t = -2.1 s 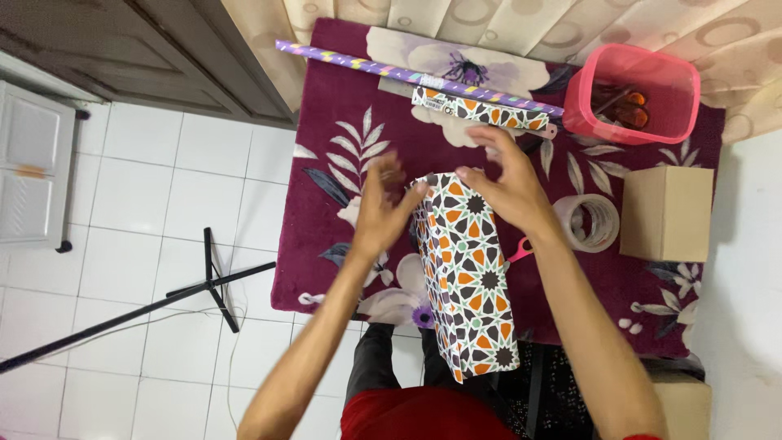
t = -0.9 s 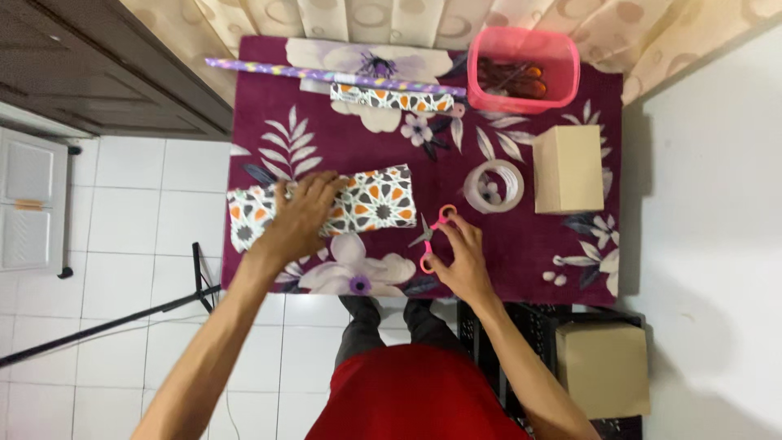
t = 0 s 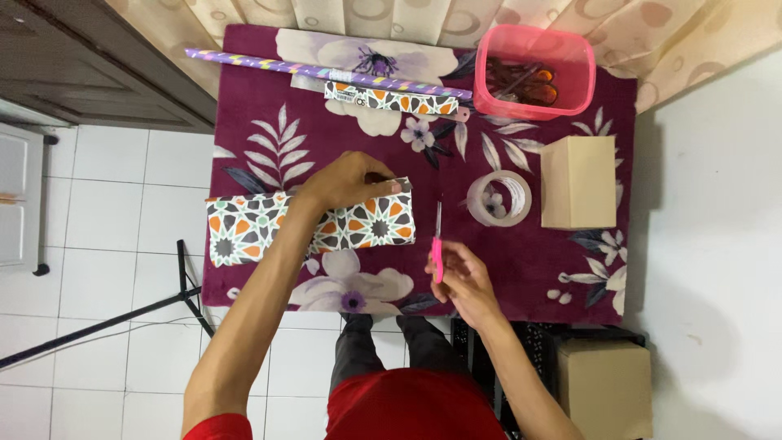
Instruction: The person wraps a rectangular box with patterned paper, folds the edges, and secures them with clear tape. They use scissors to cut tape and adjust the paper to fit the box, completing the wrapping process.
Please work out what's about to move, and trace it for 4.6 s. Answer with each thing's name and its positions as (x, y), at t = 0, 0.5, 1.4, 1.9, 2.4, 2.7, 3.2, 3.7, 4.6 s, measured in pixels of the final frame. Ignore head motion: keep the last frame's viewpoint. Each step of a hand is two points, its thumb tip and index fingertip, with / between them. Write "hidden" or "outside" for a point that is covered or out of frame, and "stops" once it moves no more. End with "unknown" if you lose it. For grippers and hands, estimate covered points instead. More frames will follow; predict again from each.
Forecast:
pink-handled scissors: (437, 244) (422, 223) (420, 225) (423, 220) (427, 219) (421, 214) (418, 214) (417, 217) (438, 221)
left hand: (398, 190)/(393, 182) (404, 182)/(396, 174) (404, 183)/(397, 176) (404, 180)/(398, 174) (403, 174)/(397, 176) (402, 176)/(397, 174) (402, 176)/(396, 172) (402, 177)/(397, 174) (396, 194)/(386, 161)
right hand: (436, 269)/(433, 249) (423, 242)/(419, 225) (419, 241)/(417, 224) (423, 236)/(417, 222) (419, 226)/(422, 225) (411, 223)/(413, 220) (410, 227)/(410, 222) (407, 230)/(406, 223) (427, 241)/(438, 218)

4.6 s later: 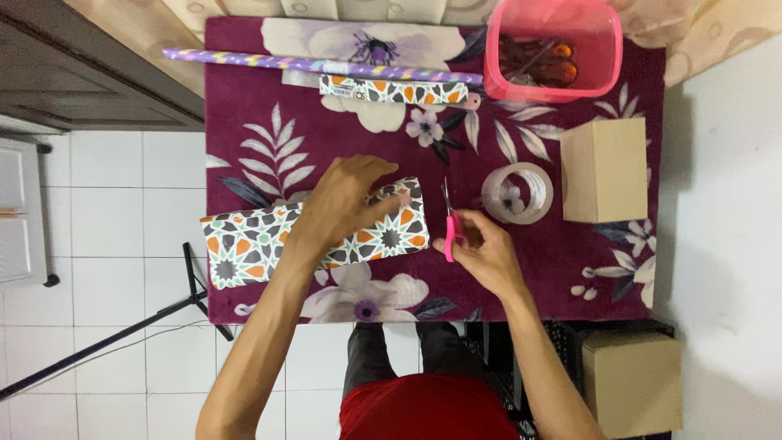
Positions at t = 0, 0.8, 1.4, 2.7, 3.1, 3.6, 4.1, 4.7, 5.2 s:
box wrapped in patterned paper: (316, 232) (334, 253) (336, 258) (333, 239) (344, 245) (346, 242) (346, 242) (336, 233) (337, 221)
pink-handled scissors: (450, 224) (456, 267) stops
roll of clear tape: (517, 193) (517, 193) (517, 193) (517, 193) (506, 198) (500, 197) (515, 194) stops
small piece of clear tape: hidden hidden hidden hidden hidden (500, 196) (451, 260) (450, 247) (441, 235)
left hand: (404, 204)/(390, 167) (345, 270)/(339, 208) (363, 242)/(303, 208) (414, 255)/(389, 180) (431, 238)/(406, 188) (487, 297)/(483, 290) (447, 273)/(439, 230) (430, 249)/(430, 231) (439, 253)/(438, 241)
right hand: (440, 247)/(450, 221) (454, 252)/(454, 244) (380, 261)/(381, 253) (429, 236)/(438, 208) (519, 210)/(524, 199) (508, 196)/(512, 196) (460, 273)/(463, 263) (451, 265)/(449, 240) (446, 244)/(441, 238)

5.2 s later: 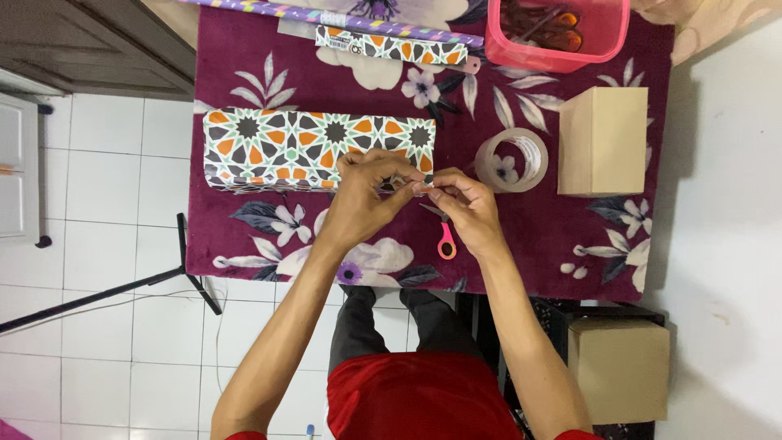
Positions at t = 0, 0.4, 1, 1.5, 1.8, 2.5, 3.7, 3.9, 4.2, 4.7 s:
box wrapped in patterned paper: (319, 150) (315, 146) (316, 152) (329, 175) (356, 206) (358, 161) (335, 155) (347, 166) (356, 171) (352, 179)
roll of clear tape: (512, 161) (512, 161) (512, 161) (512, 161) (512, 161) (512, 161) (512, 161) (512, 161) (512, 161) (531, 159)
small piece of clear tape: (428, 183) (429, 179) (443, 162) (456, 147) (413, 89) (335, 96) (318, 92) (328, 100) (547, 110) (519, 145)
left hand: (422, 192)/(421, 180) (426, 185)/(423, 170) (387, 205)/(375, 122) (382, 199)/(312, 113) (338, 191)/(270, 137) (269, 129)/(273, 122) (303, 218)/(266, 110) (342, 207)/(348, 106) (343, 216)/(354, 128) (346, 225)/(348, 142)
right hand: (432, 193)/(427, 186) (433, 189)/(429, 180) (460, 172)/(471, 151) (391, 206)/(459, 161) (363, 168)/(413, 94) (366, 210)/(345, 104) (362, 201)/(327, 98) (362, 216)/(341, 103) (484, 175)/(543, 117) (516, 182)/(557, 141)

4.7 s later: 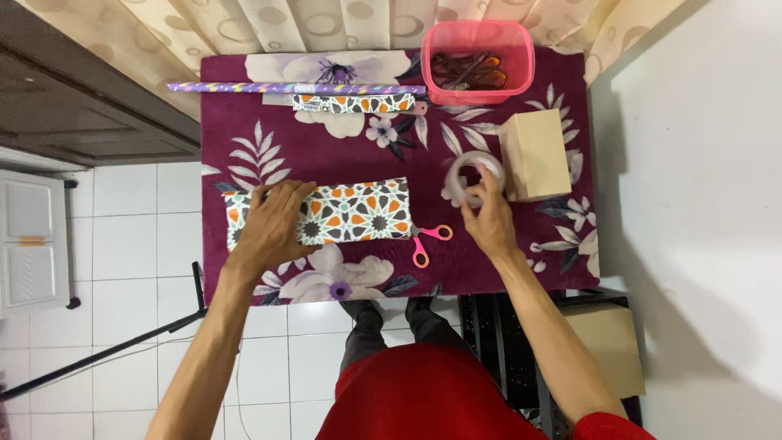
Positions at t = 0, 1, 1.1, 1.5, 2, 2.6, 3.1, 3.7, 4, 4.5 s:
box wrapped in patterned paper: (318, 214) (348, 187) (348, 187) (341, 191) (324, 175) (316, 171) stops
small piece of clear tape: (450, 170) (428, 216) (423, 223) (360, 181) (257, 114) (238, 137) (250, 151) stops
left hand: (319, 253)/(312, 184) (346, 217)/(338, 153) (345, 216)/(339, 153) (346, 229)/(333, 157) (244, 154)/(245, 145) (248, 150)/(244, 133) (245, 150)/(242, 132) stops
right hand: (462, 201)/(485, 163) (407, 262)/(433, 227) (414, 257)/(428, 225) (389, 232)/(399, 208) (268, 144)/(264, 117) (245, 142)/(244, 136) (249, 156)/(253, 152) stops

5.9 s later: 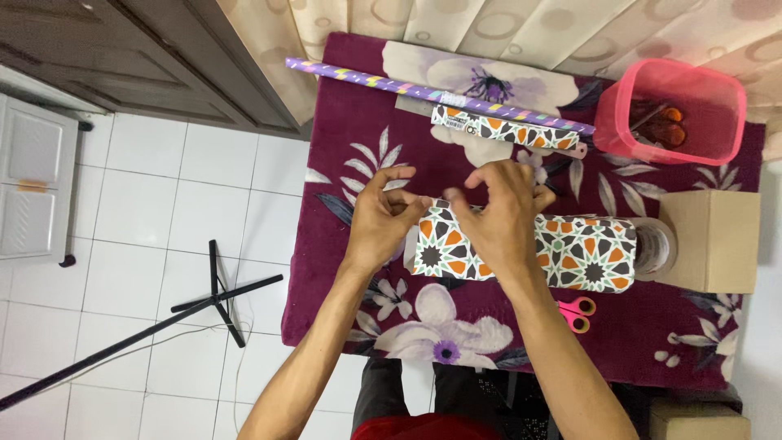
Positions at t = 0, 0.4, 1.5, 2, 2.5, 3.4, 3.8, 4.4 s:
box wrapped in patterned paper: (523, 246) (519, 245) (505, 241) (496, 239) (495, 236) (446, 218) (443, 222) (439, 211)
roll of clear tape: (651, 248) (651, 248) (651, 248) (651, 248) (651, 248) (651, 248) (638, 262) (596, 267)
left hand: (428, 199)/(414, 169) (438, 217)/(444, 199) (494, 250)/(490, 209) (489, 255)/(471, 211) (531, 281)/(510, 216) (438, 268)/(465, 201) (475, 276)/(486, 237) (580, 311)/(561, 260)
right hand: (446, 196)/(471, 186) (481, 223)/(486, 209) (500, 250)/(509, 211) (551, 261)/(574, 222) (521, 279)/(539, 231) (493, 280)/(511, 222) (585, 256)/(619, 231) (601, 291)/(593, 278)

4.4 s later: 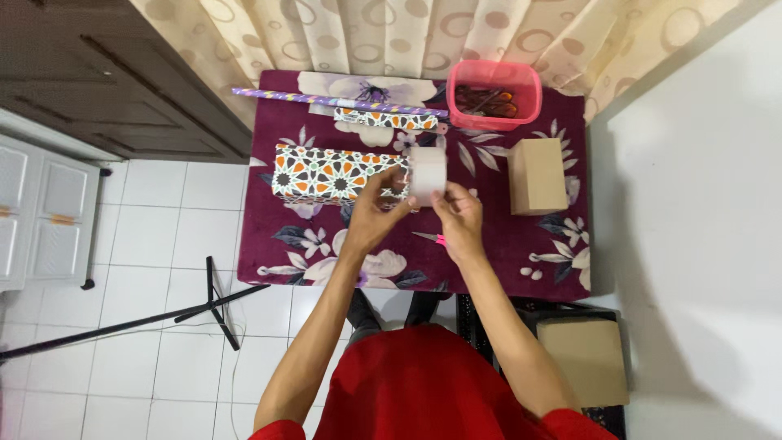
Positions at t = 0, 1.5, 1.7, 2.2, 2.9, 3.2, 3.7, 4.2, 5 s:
pink-handled scissors: (436, 238) (452, 170) (421, 146) (390, 150) (393, 132) (397, 132) (409, 97) (425, 92) (447, 127)
roll of clear tape: (426, 175) (366, 160) (366, 158) (366, 155) (368, 161) (374, 156) (378, 155) stops
left hand: (411, 200)/(397, 170) (362, 175)/(357, 168) (361, 172)/(357, 167) (358, 133)/(356, 114) (368, 127)/(365, 118) (364, 129)/(367, 107) (370, 131)/(376, 111) (378, 142)/(381, 112) (382, 127)/(385, 97)
right hand: (435, 193)/(431, 186) (442, 174)/(453, 172) (401, 157)/(410, 146) (370, 164)/(372, 164) (378, 148)/(385, 161) (384, 150)/(387, 145) (382, 115)/(394, 103) (395, 107)/(406, 97) (465, 140)/(448, 112)

